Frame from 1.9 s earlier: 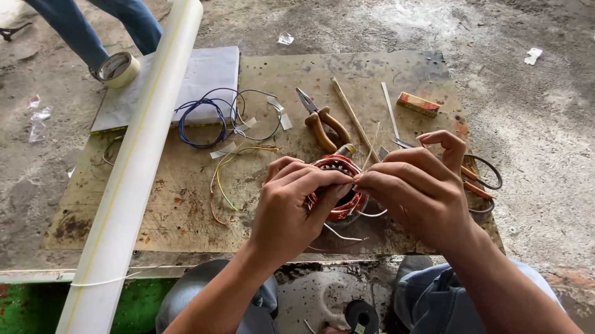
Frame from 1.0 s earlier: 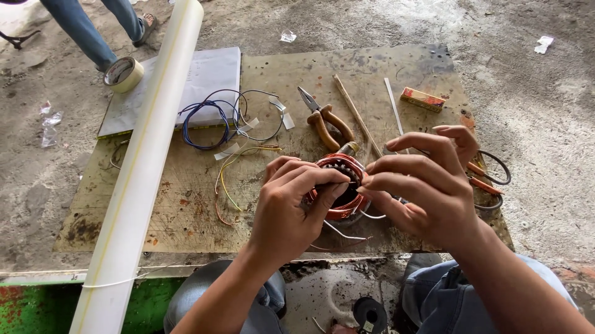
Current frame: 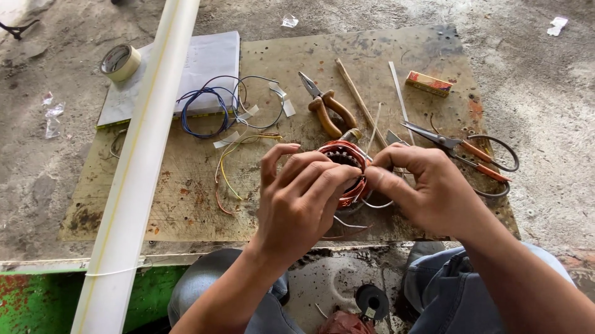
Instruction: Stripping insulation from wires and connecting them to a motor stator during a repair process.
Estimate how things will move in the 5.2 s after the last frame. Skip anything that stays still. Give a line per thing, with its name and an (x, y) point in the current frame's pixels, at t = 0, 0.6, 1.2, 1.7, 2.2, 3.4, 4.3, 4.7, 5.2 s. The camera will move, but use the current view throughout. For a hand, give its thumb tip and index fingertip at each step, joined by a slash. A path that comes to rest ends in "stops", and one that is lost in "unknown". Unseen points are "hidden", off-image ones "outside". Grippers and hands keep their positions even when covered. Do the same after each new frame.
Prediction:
needle-nose pliers with yellow-brown handles: (323, 102) (323, 102) (323, 102) (314, 105) (376, 55) (409, 166) (405, 163) (432, 105) (410, 120)
yellow stator lead wire: (362, 173) (357, 173) (335, 166) (317, 162) (336, 163) (353, 184) (342, 171) stops
left hand: (349, 174)/(354, 170) (348, 175)/(348, 169) (338, 175)/(335, 158) (328, 167)/(328, 152) (323, 173)/(327, 159) (341, 180)/(344, 173) (335, 171)/(338, 166) (334, 176)/(334, 160) (341, 179)/(337, 165)
right hand: (367, 175)/(366, 185) (350, 178)/(358, 175) (416, 155)/(426, 143) (340, 124)/(349, 120) (373, 62)/(364, 52) (407, 183)/(447, 176) (400, 178)/(444, 171) (426, 130)/(452, 125) (394, 165)/(410, 136)

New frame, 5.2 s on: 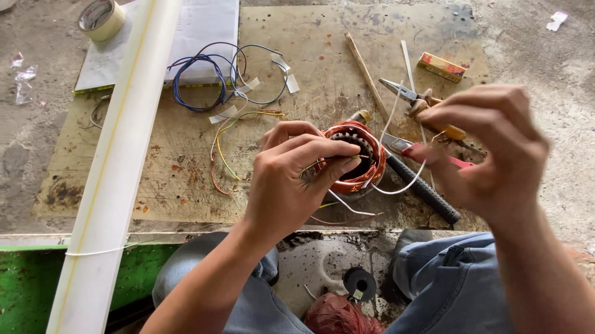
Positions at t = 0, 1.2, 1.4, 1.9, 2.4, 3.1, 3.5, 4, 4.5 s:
scissors with orange-wrapped handles: (470, 147) (470, 147) (470, 147) (470, 147) (470, 147) (483, 135) (500, 113) (561, 146) (526, 177)
yellow wire with green tip: (218, 137) (218, 137) (228, 132) (253, 118) (266, 97) (248, 58) (160, 116) (350, 179) (420, 200)
yellow stator lead wire: (349, 158) (362, 167) (332, 156) stops
left hand: (355, 163)/(352, 148) (351, 172)/(352, 161) (283, 126)/(288, 120) (242, 121)/(240, 120) (241, 100)/(249, 97) (237, 88)/(250, 64) (178, 115)/(233, 130) (370, 198)/(395, 167) (415, 224)/(417, 197)
right hand: (411, 151)/(431, 121) (367, 179)/(370, 166) (430, 141)/(427, 117) (429, 107)/(429, 100) (443, 129)/(451, 105) (485, 157)/(486, 138) (514, 131)/(520, 106) (455, 177)/(468, 173) (415, 205)/(439, 192)

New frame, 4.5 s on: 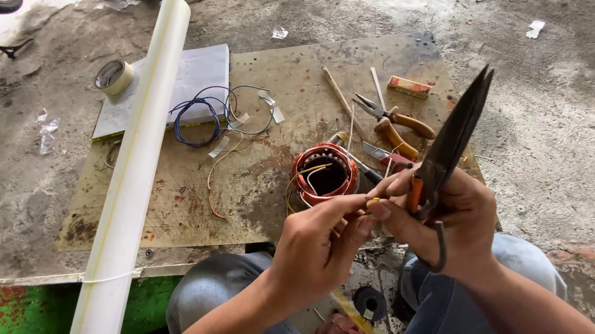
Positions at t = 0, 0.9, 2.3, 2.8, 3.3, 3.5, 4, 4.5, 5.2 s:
scissors with orange-wrapped handles: (434, 172) (410, 160) (379, 191) (379, 189) (376, 194) (376, 191) (388, 186) (433, 114) (416, 111)
yellow wire with green tip: (374, 201) (370, 201) (334, 181) (334, 178) (332, 188) (332, 183) (338, 225) (289, 283) (300, 232)
left hand: (371, 222)/(374, 199) (357, 210)/(360, 196) (336, 193)/(332, 180) (337, 191)/(330, 182) (328, 191)/(331, 184) (326, 191)/(329, 179) (356, 198)/(318, 234) (321, 184)/(294, 202) (322, 187)/(328, 166)
right hand: (373, 207)/(391, 193) (384, 208)/(386, 195) (381, 224)/(400, 187) (383, 220)/(400, 181) (377, 228)/(391, 185) (376, 223)/(394, 182) (390, 205)/(382, 196) (432, 132)/(452, 135) (407, 167)/(401, 142)

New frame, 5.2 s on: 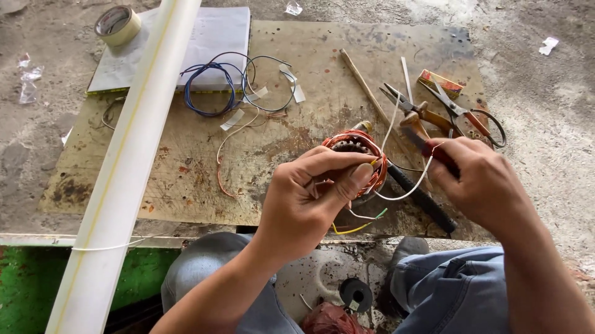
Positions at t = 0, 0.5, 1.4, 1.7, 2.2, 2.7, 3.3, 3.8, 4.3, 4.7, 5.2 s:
red utility knife: (439, 156) (481, 190) (475, 180) (483, 175) (469, 183) (466, 178) (449, 180) (459, 173) (459, 180) (480, 170) (491, 161)
yellow wire with green tip: (349, 230) (374, 216) (408, 186) (410, 187) (402, 188) (380, 231) (372, 261) (369, 267) (363, 282) (358, 287) (328, 287)
left hand: (367, 181)/(374, 159) (393, 191)/(393, 177) (403, 195)/(403, 187) (400, 193)/(404, 186) (396, 194)/(399, 186) (397, 194)/(399, 187) (397, 194)/(401, 189) (401, 193)/(399, 191) (396, 194)/(398, 189) (395, 192)/(394, 189) (399, 193)/(399, 192)
right hand: (433, 169)/(430, 143) (455, 205)/(431, 175) (423, 214)/(415, 188) (433, 203)/(409, 184) (412, 215)/(408, 183) (424, 216)/(412, 178) (422, 217)/(411, 187) (436, 197)/(410, 190) (420, 215)/(411, 190) (440, 209)/(422, 174) (447, 195)/(419, 187)

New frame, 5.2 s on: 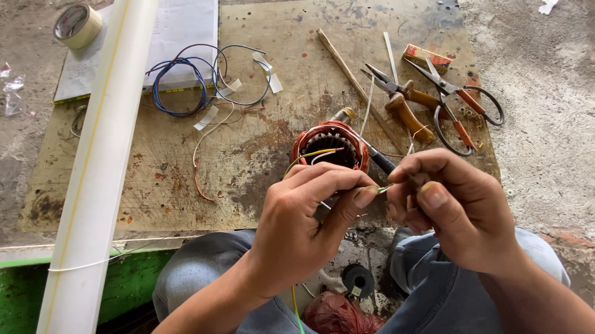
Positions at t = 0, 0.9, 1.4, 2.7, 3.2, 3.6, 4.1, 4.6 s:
red utility knife: (418, 188) (402, 197) (405, 198) (431, 210) (417, 150) (425, 160) (439, 178) (439, 178)
yellow wire with green tip: (295, 302) (293, 305) (283, 305) (271, 302) (256, 289) (289, 310) (586, 105) (405, 93)
left hand: (369, 192)/(371, 191) (369, 192)/(370, 188) (368, 190)/(366, 188) (369, 192)/(368, 193) (324, 176)/(324, 157) (358, 206)/(350, 184) (323, 76)/(332, 84) (360, 105)/(374, 84)
right hand: (423, 189)/(397, 180) (408, 208)/(392, 172) (410, 210)/(389, 167) (428, 181)/(399, 175) (416, 119)/(420, 107) (380, 215)/(366, 185) (567, 9)/outside (402, 82)/(401, 71)

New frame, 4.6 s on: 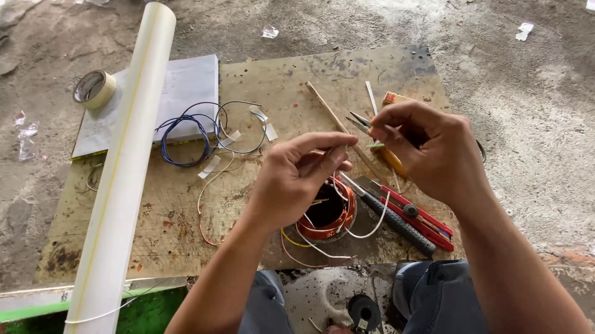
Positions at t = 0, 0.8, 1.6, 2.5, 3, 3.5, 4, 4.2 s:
yellow wire with green tip: (383, 147) (379, 197) (382, 197) (381, 199) (382, 203) (385, 209) (377, 168) (370, 164)
left hand: (343, 162)/(353, 145) (354, 171)/(358, 142) (351, 170)/(361, 155) (356, 172)/(359, 159) (356, 171)/(360, 156) (360, 171)/(358, 164) (355, 168)/(353, 162) (352, 166)/(351, 162)
right hand: (379, 138)/(377, 129) (375, 166)/(369, 158) (371, 160)/(372, 154) (368, 163)/(373, 158) (369, 163)/(374, 158) (368, 165)/(372, 159) (366, 174)/(374, 162) (359, 168)/(363, 152)

